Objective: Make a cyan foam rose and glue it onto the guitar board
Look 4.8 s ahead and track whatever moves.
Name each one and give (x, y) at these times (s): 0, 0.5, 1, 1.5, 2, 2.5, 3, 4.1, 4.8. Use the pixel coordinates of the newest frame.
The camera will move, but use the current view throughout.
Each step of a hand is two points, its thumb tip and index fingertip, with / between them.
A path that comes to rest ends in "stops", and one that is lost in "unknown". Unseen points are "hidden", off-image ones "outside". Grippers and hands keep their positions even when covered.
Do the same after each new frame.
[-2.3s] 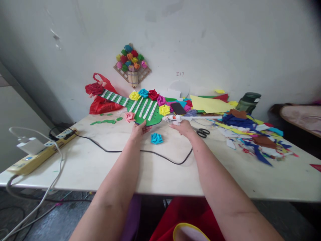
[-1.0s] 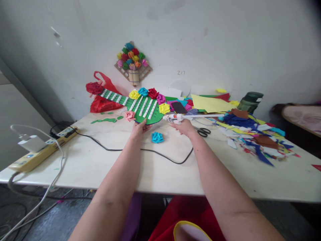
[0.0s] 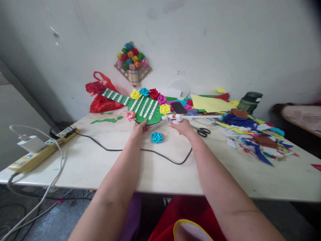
green guitar board decorated with roses: (141, 107) (140, 107) (141, 107) (141, 107) (140, 107) (139, 107) (139, 107) (139, 107) (134, 106)

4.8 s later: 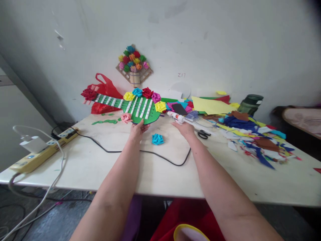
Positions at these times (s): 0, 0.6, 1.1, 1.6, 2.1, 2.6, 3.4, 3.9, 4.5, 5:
green guitar board decorated with roses: (135, 107) (131, 106) (134, 107) (134, 106) (137, 107) (138, 108) (142, 108) stops
white hot glue gun: (177, 117) (175, 120) (170, 128) (169, 128) (170, 130) (178, 120) (175, 120) stops
right hand: (172, 123)/(175, 122) (172, 127)/(176, 125) (172, 132)/(174, 130) (167, 129)/(168, 126) (173, 133)/(174, 129) (176, 127)/(177, 123) (170, 128)/(173, 126) stops

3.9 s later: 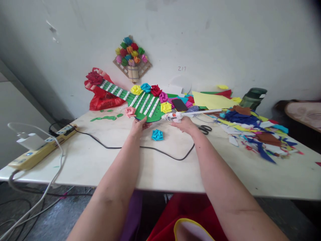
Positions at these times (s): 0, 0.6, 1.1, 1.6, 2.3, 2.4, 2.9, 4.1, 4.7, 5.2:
green guitar board decorated with roses: (141, 104) (141, 104) (141, 104) (139, 104) (140, 104) (140, 104) (137, 103) (133, 102) (133, 102) (137, 102)
white hot glue gun: (175, 116) (174, 116) (175, 115) (174, 115) (174, 115) (174, 115) (174, 115) (166, 129) (170, 128) (170, 128)
cyan foam rose: (157, 135) (157, 135) (157, 135) (157, 135) (157, 135) (157, 135) (157, 135) (157, 135) (157, 136) (168, 117)
left hand: (148, 116)/(146, 116) (149, 116)/(147, 115) (148, 117)/(147, 116) (147, 116)/(146, 115) (148, 116)/(146, 116) (148, 116)/(146, 115) (145, 115)/(144, 116) (143, 113)/(142, 115) (143, 113)/(142, 114) (146, 114)/(145, 115)
right hand: (170, 124)/(173, 123) (169, 123)/(172, 122) (170, 122)/(173, 121) (170, 122)/(172, 119) (169, 122)/(172, 121) (169, 123)/(172, 121) (170, 122)/(172, 121) (160, 129)/(162, 126) (157, 136)/(157, 133) (168, 117)/(169, 114)

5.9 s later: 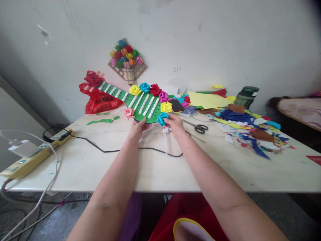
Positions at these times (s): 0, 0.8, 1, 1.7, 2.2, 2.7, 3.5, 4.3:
right hand: (163, 119)/(166, 116) (163, 119)/(169, 114) (163, 119)/(169, 114) (165, 118)/(176, 110) (164, 119)/(175, 109) (167, 118)/(171, 114) (165, 120)/(166, 120) (166, 120)/(167, 119)

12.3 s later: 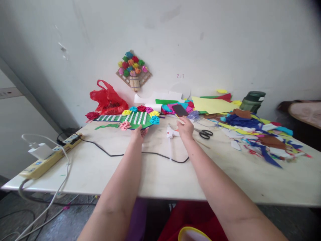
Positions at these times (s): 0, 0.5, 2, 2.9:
right hand: (178, 121)/(177, 119) (173, 122)/(174, 126) (191, 111)/(191, 106) (171, 121)/(170, 128)

